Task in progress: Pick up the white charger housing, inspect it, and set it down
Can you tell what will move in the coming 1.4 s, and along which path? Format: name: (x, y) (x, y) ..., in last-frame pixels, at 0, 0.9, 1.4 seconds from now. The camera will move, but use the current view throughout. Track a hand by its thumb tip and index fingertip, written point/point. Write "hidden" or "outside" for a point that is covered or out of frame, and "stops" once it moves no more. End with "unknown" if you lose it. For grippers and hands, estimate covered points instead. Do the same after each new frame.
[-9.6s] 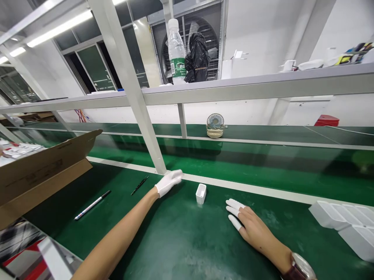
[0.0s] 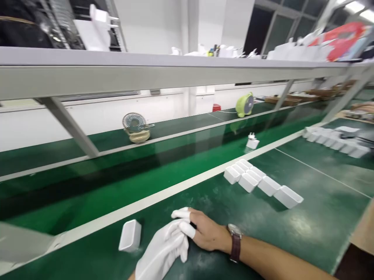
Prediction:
left hand: (187, 230)/(191, 233) (185, 249)/(186, 248) (135, 241)/(116, 220)
right hand: (182, 228)/(172, 216) (182, 244)/(173, 242) (181, 255)/(170, 246)

